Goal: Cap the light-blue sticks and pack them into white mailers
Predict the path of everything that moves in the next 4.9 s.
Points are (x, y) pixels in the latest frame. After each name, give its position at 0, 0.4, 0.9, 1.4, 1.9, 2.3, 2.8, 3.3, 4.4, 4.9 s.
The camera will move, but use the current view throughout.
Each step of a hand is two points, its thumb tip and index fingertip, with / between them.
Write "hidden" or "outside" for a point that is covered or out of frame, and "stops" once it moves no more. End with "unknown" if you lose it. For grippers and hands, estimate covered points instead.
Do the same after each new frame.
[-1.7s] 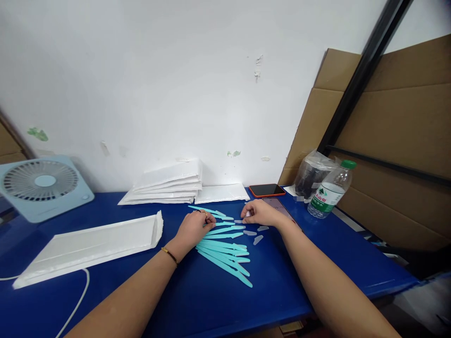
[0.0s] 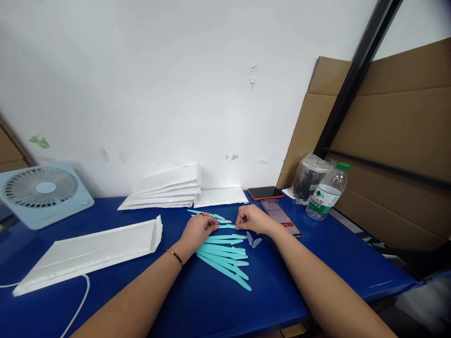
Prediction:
left hand: (217, 226)/(218, 227) (215, 222)/(215, 213) (218, 230)/(216, 225) (219, 241)/(217, 239) (215, 229)/(213, 235) (213, 224)/(212, 224) (219, 233)/(214, 236) (219, 229)/(215, 230) (218, 238)/(216, 239) (222, 247)/(218, 246)
right hand: (236, 229)/(236, 228) (251, 212)/(246, 212) (251, 219)/(242, 216) (249, 216)/(246, 212) (244, 226)/(241, 226) (237, 224)/(234, 221) (247, 234)/(247, 231) (236, 233)/(236, 229) (239, 238)/(236, 235) (266, 234)/(262, 229)

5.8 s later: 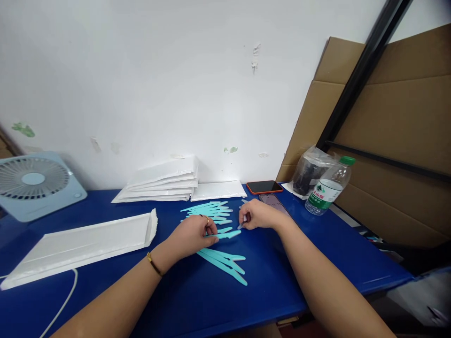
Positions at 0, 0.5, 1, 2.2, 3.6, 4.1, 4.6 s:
left hand: (218, 239)/(214, 238) (215, 236)/(213, 237) (218, 239)/(214, 238) (210, 228)/(208, 231) (208, 226)/(207, 228) (218, 243)/(215, 244) (215, 233)/(212, 237)
right hand: (248, 227)/(242, 226) (246, 228)/(240, 228) (246, 227)/(241, 227) (248, 217)/(245, 220) (253, 217)/(252, 215) (251, 224)/(249, 222) (241, 229)/(238, 228)

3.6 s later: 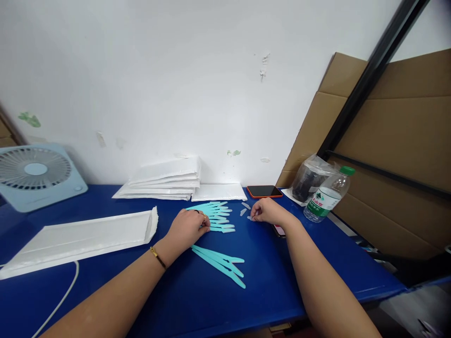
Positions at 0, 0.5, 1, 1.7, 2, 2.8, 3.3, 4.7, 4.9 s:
left hand: (208, 227)/(207, 229) (217, 244)/(214, 245) (215, 234)/(211, 237) (217, 247)/(217, 244) (217, 244)/(215, 243) (220, 243)/(216, 244) (212, 232)/(211, 232) (210, 217)/(209, 215) (210, 217)/(210, 216)
right hand: (253, 220)/(252, 219) (250, 227)/(248, 225) (241, 232)/(238, 230) (247, 216)/(244, 218) (250, 225)/(247, 223) (242, 241)/(237, 238) (237, 223)/(236, 224) (239, 198)/(239, 201) (234, 202)/(235, 206)

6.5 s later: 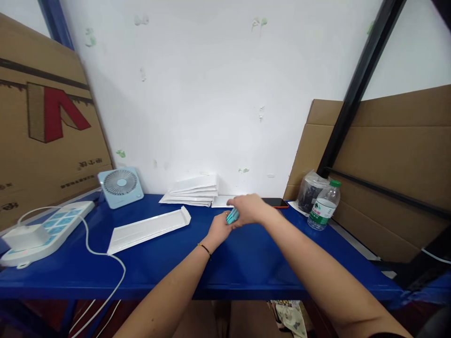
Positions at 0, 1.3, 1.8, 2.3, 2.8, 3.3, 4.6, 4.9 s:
white padded mailer: (150, 228) (150, 228) (145, 233) (184, 231) (194, 228) (205, 228) (197, 234) (198, 233)
bunch of light-blue sticks: (233, 216) (233, 267) (234, 233) (224, 221) (227, 223) (228, 219) (230, 227) (233, 225)
left hand: (236, 221)/(234, 221) (229, 238)/(230, 242) (173, 243)/(167, 205) (187, 242)/(197, 219) (195, 240)/(205, 218) (205, 241)/(214, 219) (208, 244)/(217, 221) (209, 244)/(218, 220)
right hand: (235, 223)/(231, 208) (238, 282)/(236, 278) (247, 251)/(250, 249) (236, 229)/(237, 228) (246, 221)/(243, 219) (244, 210)/(239, 211) (260, 222)/(249, 218) (256, 222)/(245, 219)

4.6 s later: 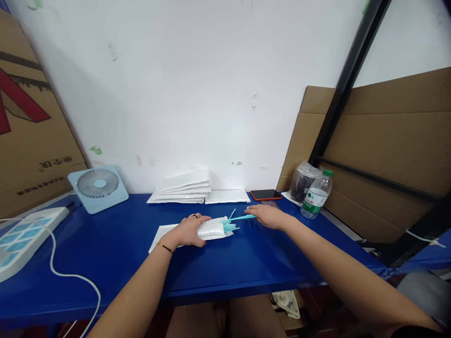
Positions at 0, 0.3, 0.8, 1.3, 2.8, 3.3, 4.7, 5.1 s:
white padded mailer: (192, 234) (194, 231) (194, 230) (184, 233) (186, 233) (185, 236) (203, 228) (213, 218)
left hand: (204, 244)/(212, 219) (205, 244)/(213, 218) (204, 245)/(213, 219) (194, 250)/(204, 221) (195, 253)/(205, 218) (171, 227)/(157, 217) (181, 237)/(173, 226) (211, 243)/(207, 217)
right hand: (257, 216)/(245, 213) (253, 217)/(242, 214) (248, 209)/(236, 205) (246, 220)/(243, 219) (248, 223)/(245, 222) (247, 211)/(238, 210) (239, 217)/(235, 210) (239, 201)/(233, 194)

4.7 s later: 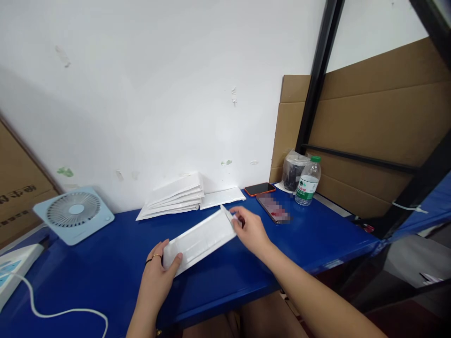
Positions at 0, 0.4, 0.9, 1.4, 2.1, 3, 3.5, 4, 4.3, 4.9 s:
white padded mailer: (199, 240) (209, 228) (220, 220) (225, 184) (223, 192) stops
white padded mailer: (173, 185) (173, 185) (173, 185) (173, 185) (171, 187) (155, 218) (185, 196) (134, 233) (147, 242) (148, 252)
bunch of light-blue sticks: hidden hidden hidden hidden hidden hidden (219, 230) (227, 224) (228, 231) (230, 235)
left hand: (179, 253)/(168, 241) (212, 253)/(203, 226) (211, 230)/(215, 214) (201, 221)/(198, 213) (189, 210)/(191, 208) (150, 210)/(161, 204) (201, 196)/(188, 186) (137, 225)/(135, 219) (138, 253)/(126, 255) (194, 247)/(189, 240)
right hand: (236, 219)/(231, 212) (234, 203)/(227, 197) (239, 208)/(237, 210) (242, 181)/(244, 181) (193, 178)/(199, 180) (205, 226)/(200, 223) (220, 215)/(217, 220) (238, 206)/(239, 216) (236, 210)/(239, 219) (238, 217)/(237, 217)

